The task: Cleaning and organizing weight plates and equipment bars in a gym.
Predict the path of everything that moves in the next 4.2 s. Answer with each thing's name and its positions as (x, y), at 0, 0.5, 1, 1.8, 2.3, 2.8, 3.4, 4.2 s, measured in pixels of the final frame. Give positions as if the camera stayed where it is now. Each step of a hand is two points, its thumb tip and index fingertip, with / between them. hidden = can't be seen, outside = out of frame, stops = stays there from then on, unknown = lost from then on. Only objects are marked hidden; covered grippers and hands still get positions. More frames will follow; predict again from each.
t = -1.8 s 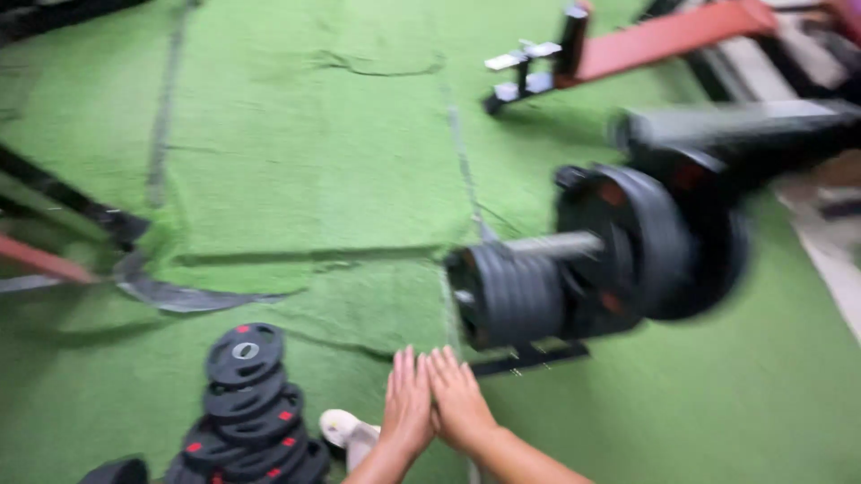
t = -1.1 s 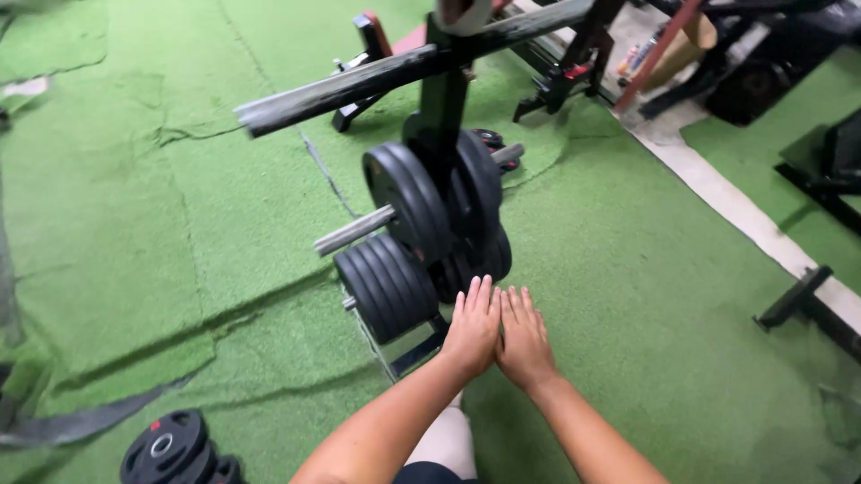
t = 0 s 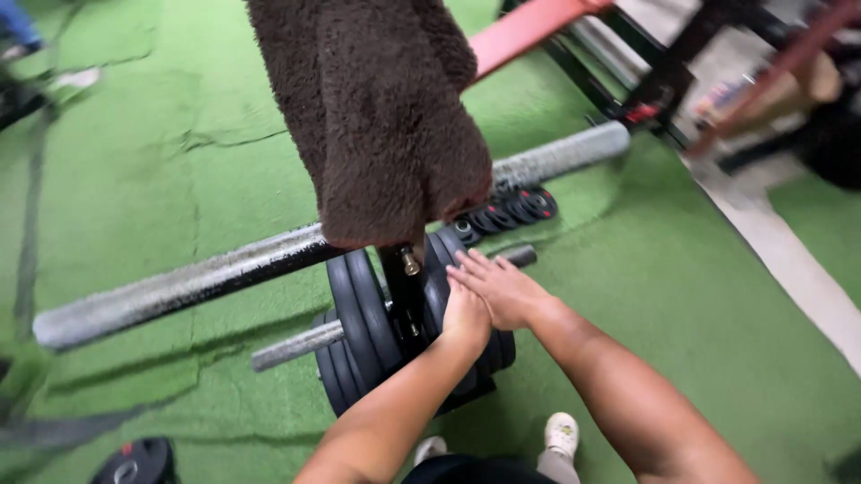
black weight plate with red marks: hidden (463, 266) (463, 266) (467, 277) (487, 264) (509, 253) (525, 256) (590, 311)
left hand: (485, 305)/(479, 277) (484, 314)/(468, 290) (511, 335)/(484, 309) (488, 309)/(441, 307) (497, 315)/(463, 297) (523, 280)/(498, 283) (531, 281)/(509, 288) (595, 345)/(579, 340)
right hand: (480, 305)/(453, 264) (500, 307)/(456, 279) (507, 319)/(472, 300) (459, 243)/(426, 240) (485, 234)/(459, 232) (499, 220)/(474, 226) (519, 226)/(509, 234) (591, 289)/(566, 300)

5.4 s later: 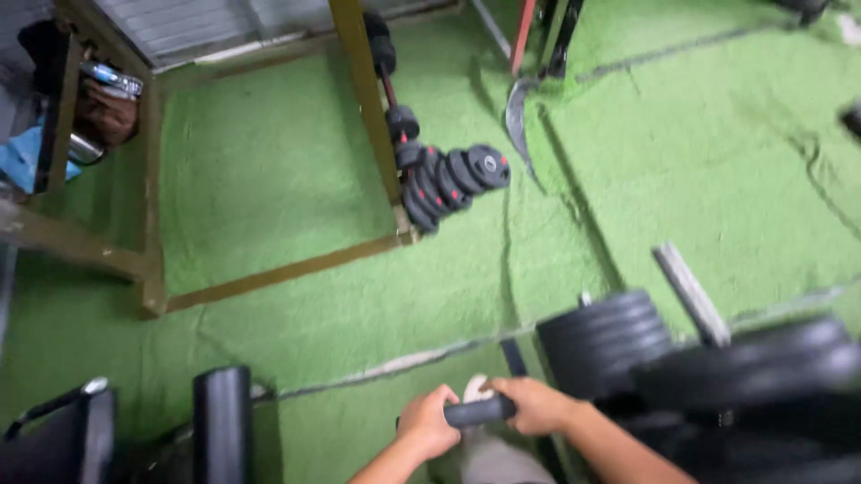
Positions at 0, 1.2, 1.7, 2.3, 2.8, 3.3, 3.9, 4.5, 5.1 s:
black weight plate with red marks: (471, 414) (477, 183) (512, 159) (516, 163) (521, 149) (528, 157) stops
left hand: (454, 434)/(453, 402) (480, 175)/(488, 163) (506, 151)/(515, 145) (510, 154)/(513, 154) (517, 142)/(520, 143) (505, 143)/(510, 143) (544, 123)/(568, 114) (526, 237)/(567, 240) (598, 353)/(653, 373)
right hand: (513, 421)/(483, 389) (498, 168)/(494, 157) (524, 150)/(522, 145) (525, 151)/(523, 147) (518, 152)/(524, 144) (506, 151)/(516, 144) (545, 125)/(572, 116) (525, 237)/(567, 245) (596, 361)/(653, 383)

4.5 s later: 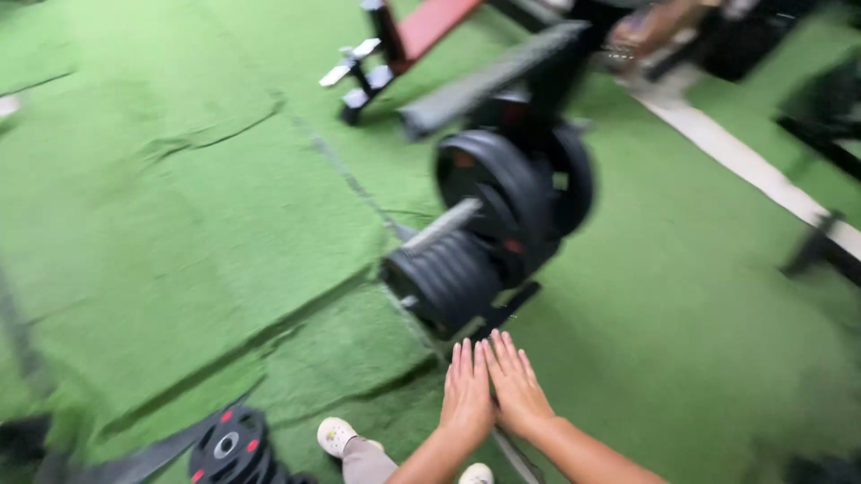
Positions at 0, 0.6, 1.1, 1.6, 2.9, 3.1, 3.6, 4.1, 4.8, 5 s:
black weight plate with red marks: hidden hidden (593, 150) (593, 150) (528, 128) (539, 135) (541, 136) (547, 133) (552, 105) (536, 108)
left hand: (486, 393)/(474, 344) (591, 277)/(594, 233) (622, 195)/(623, 161) (602, 156)/(573, 121) (569, 156)/(530, 162) (557, 153)/(524, 161) (550, 160)/(532, 158) (560, 151)/(538, 154) (569, 125)/(556, 123) (573, 116)/(561, 115)
right hand: (489, 393)/(486, 342) (595, 277)/(603, 231) (625, 201)/(633, 159) (622, 150)/(602, 116) (545, 134)/(535, 132) (546, 129)/(534, 129) (555, 119)/(545, 122) (546, 109)/(538, 119) (544, 92)/(531, 100) (519, 105)/(496, 100)

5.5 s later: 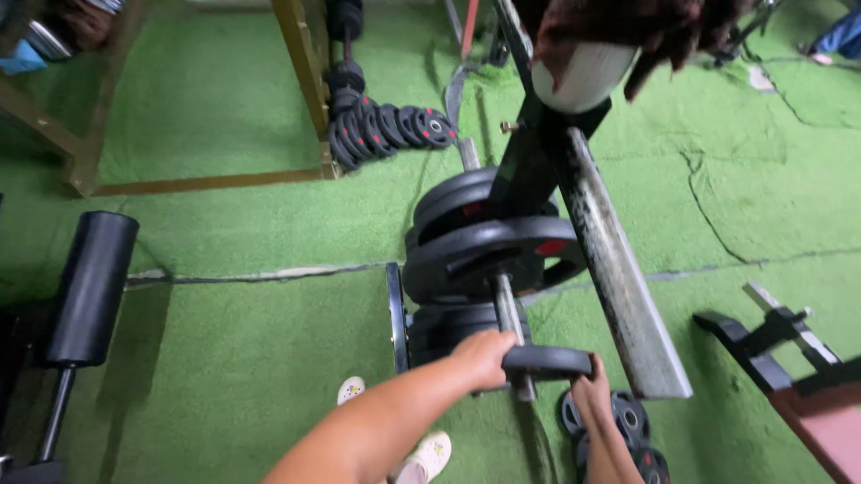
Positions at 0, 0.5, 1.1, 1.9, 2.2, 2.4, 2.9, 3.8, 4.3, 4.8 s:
black weight plate with red marks: (545, 363) (564, 433) (382, 448) (260, 334) (320, 269) (346, 194) (374, 138) (440, 96) (459, 117) (460, 130)
left hand: (502, 374)/(511, 352) (505, 446)/(519, 423) (352, 448)/(353, 423) (269, 325)/(270, 327) (309, 261)/(311, 267) (330, 181)/(328, 177) (353, 122)/(361, 118) (427, 86)/(430, 86) (451, 105)/(451, 109) (435, 118)/(437, 122)
right hand: (577, 371)/(581, 354) (597, 436)/(599, 414) (430, 407)/(431, 395) (255, 323)/(256, 308) (307, 252)/(309, 242) (343, 188)/(346, 179) (369, 121)/(368, 117) (433, 80)/(439, 84) (455, 105)/(457, 105) (446, 129)/(446, 130)

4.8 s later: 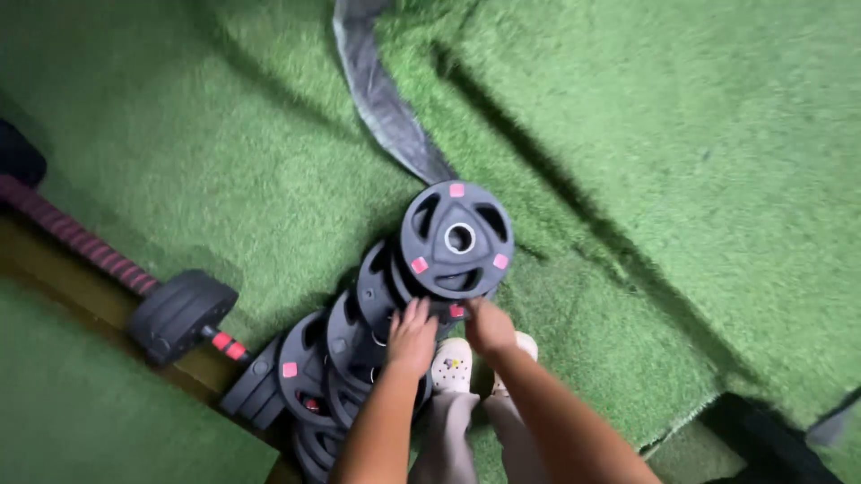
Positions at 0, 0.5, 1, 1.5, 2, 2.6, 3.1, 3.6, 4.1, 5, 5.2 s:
left hand: (432, 329)/(435, 319) outside/(629, 471) outside unknown
right hand: (473, 320)/(466, 307) outside/(646, 482) outside unknown

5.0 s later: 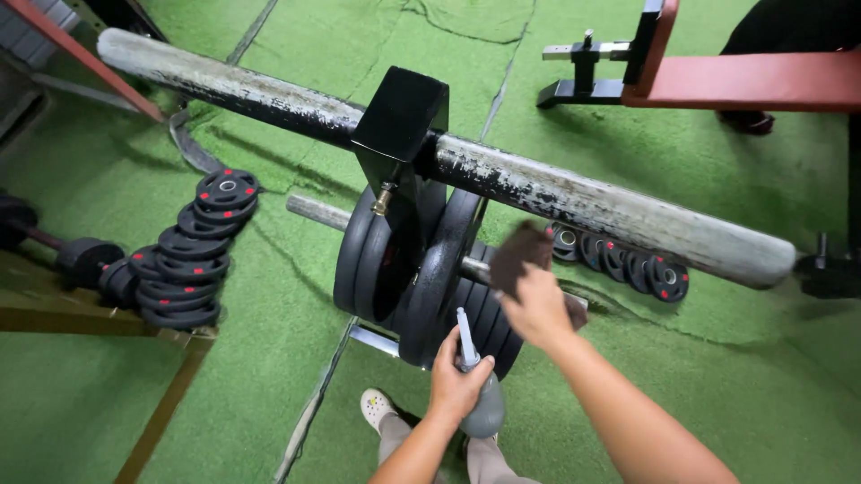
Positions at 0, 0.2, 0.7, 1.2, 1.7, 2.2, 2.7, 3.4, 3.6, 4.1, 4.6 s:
brown fluffy towel: (525, 262) (519, 288) (569, 277) (538, 267) (508, 259) (556, 289) (522, 267) (586, 371) (506, 351) (435, 292) (441, 259)
grey spray bottle: (479, 393) (482, 391) (503, 363) (516, 350) (489, 368) (506, 371) (496, 397) (446, 417) (422, 414) (371, 415) (372, 416)
left hand: (490, 361)/(463, 327) (493, 356)/(466, 324) (529, 331)/(500, 298) (542, 316)/(520, 297) (505, 336)/(476, 309) (521, 340)/(492, 311) (513, 362)/(482, 332) (471, 388)/(450, 348) (448, 389)/(428, 346) (394, 385)/(374, 343) (393, 389)/(375, 344)
right hand: (502, 292)/(518, 275) (476, 285)/(484, 255) (572, 288)/(565, 274) (530, 246)/(528, 257) (485, 288)/(502, 283) (552, 316)/(555, 295) (503, 279)/(509, 272) (561, 343)/(587, 333) (514, 341)/(521, 325) (411, 319)/(423, 303) (422, 300)/(433, 291)

